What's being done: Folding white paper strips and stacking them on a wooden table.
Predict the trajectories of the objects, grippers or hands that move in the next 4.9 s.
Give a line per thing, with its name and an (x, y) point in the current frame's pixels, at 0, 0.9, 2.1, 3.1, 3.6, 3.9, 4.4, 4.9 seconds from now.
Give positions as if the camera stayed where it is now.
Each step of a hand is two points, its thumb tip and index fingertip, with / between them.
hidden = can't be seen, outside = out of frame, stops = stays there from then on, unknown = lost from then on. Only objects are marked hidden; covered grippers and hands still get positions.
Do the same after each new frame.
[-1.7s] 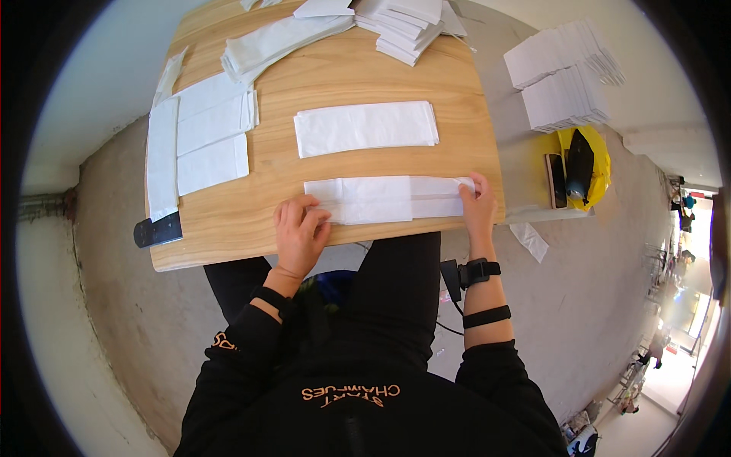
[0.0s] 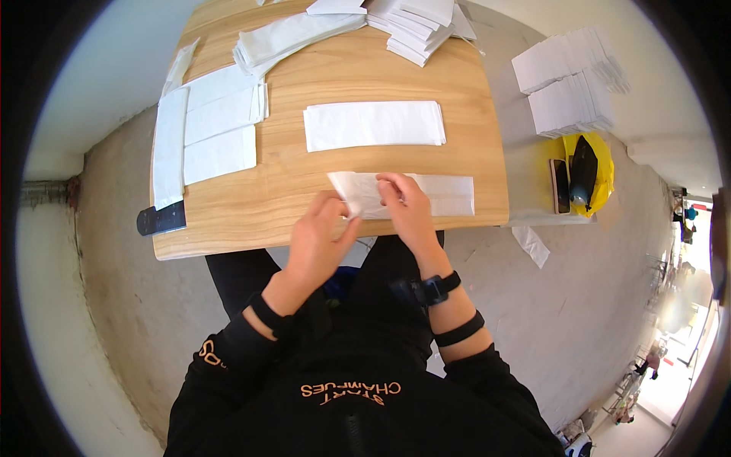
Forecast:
white paper strip: (383, 195) (395, 195) (400, 195) stops
white paper strip: (375, 123) (375, 123) (375, 123) (375, 123) (375, 123) (372, 123) (373, 120) (319, 173)
left hand: (352, 219)/(345, 211) (342, 233)/(327, 188) (362, 246)/(358, 184) (361, 246)/(357, 188) (323, 148)/(321, 137) (319, 144)/(318, 141) (314, 142)/(314, 140) (261, 199)/(259, 197)
right hand: (371, 196)/(374, 180) (408, 190)/(415, 174) (410, 208)/(410, 182) (421, 201)/(421, 177) (434, 138)/(436, 130) (437, 130)/(438, 127) (439, 120)/(438, 119) (384, 147)/(386, 142)

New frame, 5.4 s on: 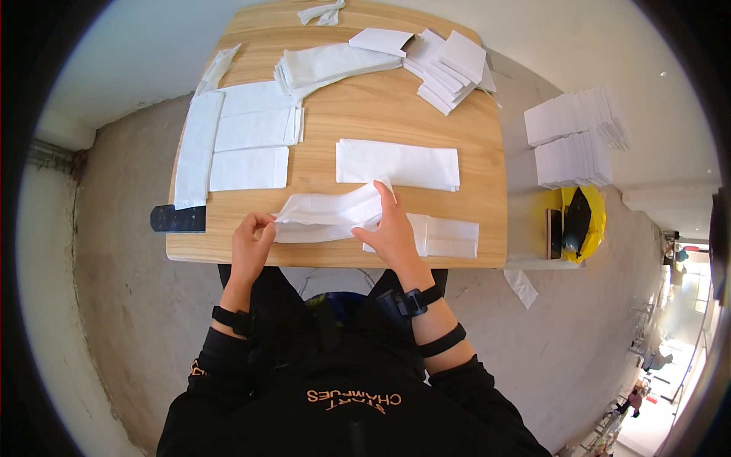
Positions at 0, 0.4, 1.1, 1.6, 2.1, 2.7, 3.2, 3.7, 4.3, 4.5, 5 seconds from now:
white paper strip: (425, 235) (425, 235) (425, 235) (425, 235) (425, 235) (425, 235) (425, 235) (425, 235) (425, 235) (425, 235) (455, 239)
white paper strip: (329, 214) (331, 213) (319, 232) (348, 229) (362, 229) (367, 230) (335, 226) (296, 225) stops
left hand: (270, 225)/(270, 224) (276, 234)/(268, 219) (359, 236)/(361, 219) (288, 235)/(288, 224) (318, 238)/(319, 224) (326, 238)/(325, 228) (246, 220)/(248, 204) (182, 235)/(173, 232) (383, 272)/(382, 221) (379, 272)/(382, 222) (366, 263)/(386, 224)
right hand: (358, 224)/(377, 186) (378, 212)/(381, 193) (366, 226)/(370, 216) (398, 232)/(403, 229) (418, 243)/(422, 239) (423, 244)/(433, 232) (393, 241)/(399, 222) (394, 240)/(399, 220) (394, 238)/(402, 220) (426, 246)/(437, 231) (461, 248)/(474, 246)

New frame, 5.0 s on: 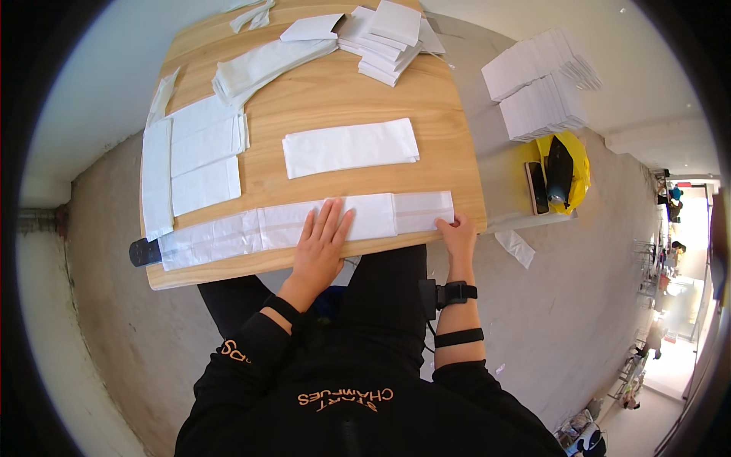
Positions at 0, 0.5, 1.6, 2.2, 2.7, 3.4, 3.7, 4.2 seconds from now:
white paper strip: (423, 211) (400, 207) (363, 215) (369, 215) (350, 217) stops
left hand: (339, 254)/(348, 210) (350, 244)/(339, 205) (337, 234)/(330, 213) (366, 260)/(354, 205) (359, 258)/(352, 207) (237, 245)/(218, 231) (171, 262)/(162, 266) (189, 246)/(186, 247)
right hand: (436, 219)/(450, 214) (394, 219)/(400, 212) (388, 224)/(388, 207) (388, 221)/(392, 204) (348, 208)/(366, 182) (359, 203)/(379, 178) (356, 202)/(376, 176) (336, 218)/(342, 198)

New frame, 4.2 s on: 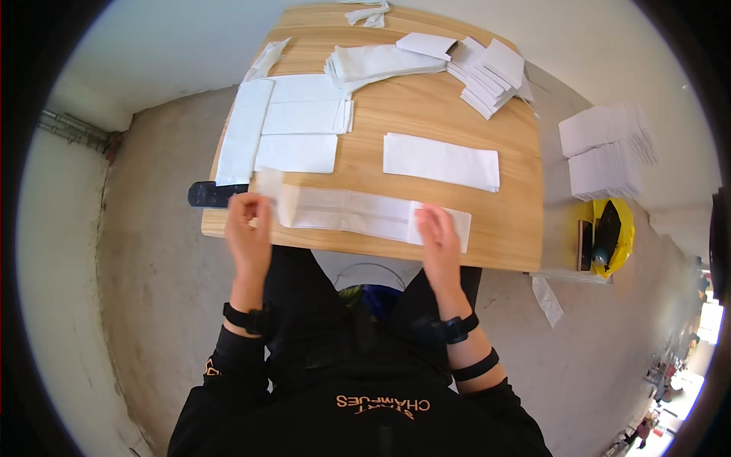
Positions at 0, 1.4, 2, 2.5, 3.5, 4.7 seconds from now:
white paper strip: (346, 211) (437, 229) (441, 230) (436, 228) (420, 225) (443, 231)
left hand: (266, 202)/(263, 202) (381, 236)/(385, 230) (380, 235)/(382, 230) (380, 235)/(381, 230) (367, 229)/(363, 220) (388, 246)/(379, 202)
right hand: (418, 221)/(426, 205) (505, 235)/(506, 229) (506, 231)/(519, 220) (428, 232)/(430, 218) (408, 237)/(418, 209) (452, 225)/(466, 212)

